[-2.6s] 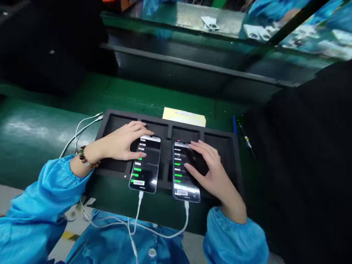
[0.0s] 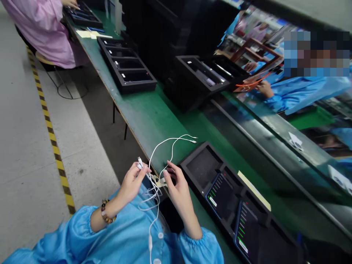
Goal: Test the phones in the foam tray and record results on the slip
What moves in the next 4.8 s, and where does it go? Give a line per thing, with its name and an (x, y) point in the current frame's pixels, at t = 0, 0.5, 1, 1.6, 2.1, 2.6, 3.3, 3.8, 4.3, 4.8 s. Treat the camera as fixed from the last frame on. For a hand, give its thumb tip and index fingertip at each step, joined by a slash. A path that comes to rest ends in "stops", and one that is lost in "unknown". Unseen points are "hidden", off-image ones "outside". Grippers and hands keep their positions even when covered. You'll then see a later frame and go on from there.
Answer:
white multi-head charging cable: (151, 165) (159, 158) (148, 173) (135, 165) (123, 165) (124, 167) (142, 145) (142, 158) (130, 156) (117, 182)
white earphone cable: (152, 224) (162, 235) (150, 242) (147, 246) (153, 240) (217, 249) outside hidden hidden hidden
black foam tray with four phones: (125, 62) (125, 62) (125, 62) (125, 62) (125, 62) (125, 62) (125, 62) (125, 62) (125, 62) (129, 70)
left hand: (150, 167)/(152, 173) (174, 185)/(175, 185) (148, 194)/(144, 183) (122, 155)/(119, 155) (104, 153)/(97, 159) (118, 137)/(117, 130) (172, 134)/(176, 128) (183, 138)/(186, 133) (119, 110)/(119, 109) (68, 163)/(69, 162)
right hand: (165, 171)/(165, 163) (165, 195)/(162, 190) (177, 228)/(164, 231) (172, 238)/(164, 227) (161, 186)/(166, 173) (243, 216)/(235, 203) outside unknown

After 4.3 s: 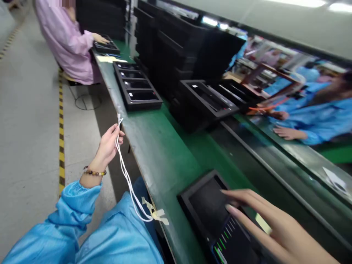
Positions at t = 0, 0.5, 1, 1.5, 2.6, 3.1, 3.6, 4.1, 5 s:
white multi-head charging cable: (127, 176) (103, 207) (94, 215) (116, 201) (117, 206) (123, 209) (129, 220) (128, 225) (146, 231)
black foam tray with four phones: (136, 84) (137, 88) (140, 96) (163, 138) (157, 148) (171, 148) (189, 161) (191, 164) (191, 164)
smartphone with purple wallpaper: hidden (114, 71) (111, 77) (133, 118) (127, 142) (140, 142) (155, 155) (148, 154) (152, 165)
smartphone with purple wallpaper: hidden (123, 80) (123, 87) (152, 130) (149, 145) (161, 145) (177, 158) (177, 149) hidden
smartphone with purple wallpaper: hidden (131, 88) (136, 98) (174, 141) (173, 149) (184, 149) (200, 162) (201, 155) (201, 155)
left hand: (120, 128)/(120, 127) (63, 177)/(63, 176) (66, 163)/(78, 167) (116, 144)/(114, 145) (106, 157)/(87, 166) (126, 157)/(109, 159) (139, 173)/(126, 174) (137, 168)/(131, 173) (152, 193)/(149, 200)
right hand: (227, 214)/(219, 197) (126, 113)/(130, 103) (141, 125)/(142, 117) (210, 180)/(205, 165) (202, 176)/(211, 180) (214, 169)/(214, 175) (204, 169)/(212, 180) (147, 139)/(156, 138) (146, 133)/(160, 143)

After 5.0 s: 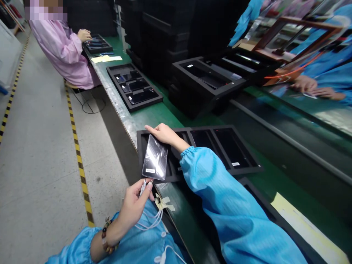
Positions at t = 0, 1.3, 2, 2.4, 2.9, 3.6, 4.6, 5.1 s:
white multi-head charging cable: (151, 219) (152, 220) (156, 221) (142, 216) (149, 226) (166, 226) (168, 229) (170, 223)
smartphone with purple wallpaper: (156, 157) (159, 165) (150, 152) stops
smartphone with purple wallpaper: hidden (181, 154) (176, 150) (176, 149) (184, 148) (188, 156) (186, 162) (181, 159)
left hand: (153, 183)/(154, 190) (164, 191)/(164, 201) (156, 173)/(153, 178) (126, 170)/(128, 178) (191, 200)/(192, 204) (182, 188)/(174, 188) (187, 188)/(178, 189) (181, 193)/(178, 187)
right hand: (145, 126)/(160, 134) (173, 132)/(175, 135) (166, 130)/(172, 128) (165, 127)/(172, 128) (176, 115)/(188, 129) (187, 120)/(199, 138) (189, 124)/(190, 139) (168, 132)/(174, 138)

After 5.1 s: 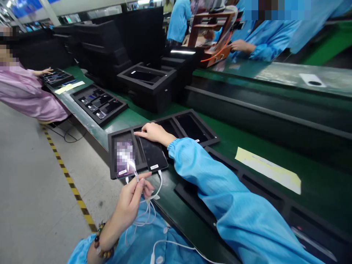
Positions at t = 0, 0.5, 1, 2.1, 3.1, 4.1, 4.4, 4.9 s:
white multi-head charging cable: (146, 209) (132, 200) (141, 206) (140, 210) (139, 199) (134, 196) (119, 194) (132, 196)
black foam tray with four phones: (161, 143) (161, 143) (161, 143) (161, 143) (161, 143) (150, 144) (139, 141) (131, 140)
smartphone with purple wallpaper: (153, 153) (125, 141) stops
smartphone with purple wallpaper: (171, 130) (169, 140) (170, 139) (174, 133) (174, 139) (162, 140) (150, 139) (150, 137)
left hand: (146, 179)/(152, 177) (179, 179)/(180, 188) (178, 167)/(179, 170) (179, 164)/(181, 171) (181, 158)/(184, 168) (167, 155)/(171, 155) (156, 159)/(160, 158) (158, 155)/(155, 159)
right hand: (135, 133)/(144, 137) (156, 126)/(158, 125) (152, 124)/(159, 123) (159, 108)/(166, 120) (172, 111)/(172, 124) (193, 123)/(196, 128) (183, 128)/(186, 130) (228, 146)/(227, 139)

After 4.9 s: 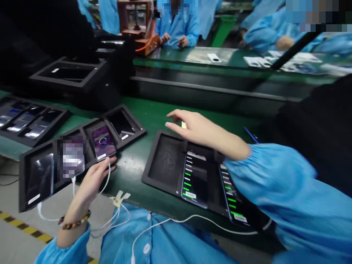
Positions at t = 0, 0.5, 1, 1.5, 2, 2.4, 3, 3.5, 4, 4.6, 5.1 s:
white multi-head charging cable: (91, 216) (123, 200) stops
white earphone cable: (181, 220) (200, 218) (203, 218) (211, 235) (180, 221) (179, 223) (181, 228) (180, 226) (181, 226) (192, 258) outside
black foam tray with four phones: (85, 153) (102, 143) stops
black foam tray with two phones: (212, 180) (219, 181) (217, 180) (223, 183) stops
left hand: (111, 159)/(115, 162) (160, 172)/(156, 158) (178, 167)/(179, 164) outside (184, 165)/(181, 172) (188, 167)/(194, 167) (190, 169)/(199, 177) (188, 166)/(196, 167) (184, 163)/(189, 169) (190, 208)/(191, 220) (195, 201)/(199, 216)
right hand: (167, 126)/(167, 120) (302, 227)/(289, 208) (286, 202)/(299, 200) outside (266, 251)/(255, 223) (265, 206)/(249, 189) (279, 212)/(258, 189) (269, 207)/(253, 184) (281, 205)/(260, 183) (199, 157)/(191, 154) (199, 158)/(193, 153)

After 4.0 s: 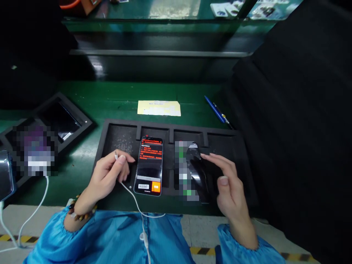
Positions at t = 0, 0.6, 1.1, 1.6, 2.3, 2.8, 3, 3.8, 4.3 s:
white earphone cable: (140, 212) (157, 231) (162, 239) (156, 241) (142, 243) (136, 227) (138, 224) stops
left hand: (123, 157)/(132, 162) (139, 199)/(145, 207) (138, 194)/(152, 202) (139, 197)/(150, 204) (144, 195)/(149, 203) (137, 196)/(154, 206) (136, 197)/(155, 206) (138, 201)/(158, 206) (137, 202)/(157, 205)
right hand: (218, 176)/(205, 157) (145, 144)/(144, 140) (146, 145)/(145, 139) (146, 143)/(146, 138) (148, 172)/(139, 136) (150, 167)/(140, 138) stops

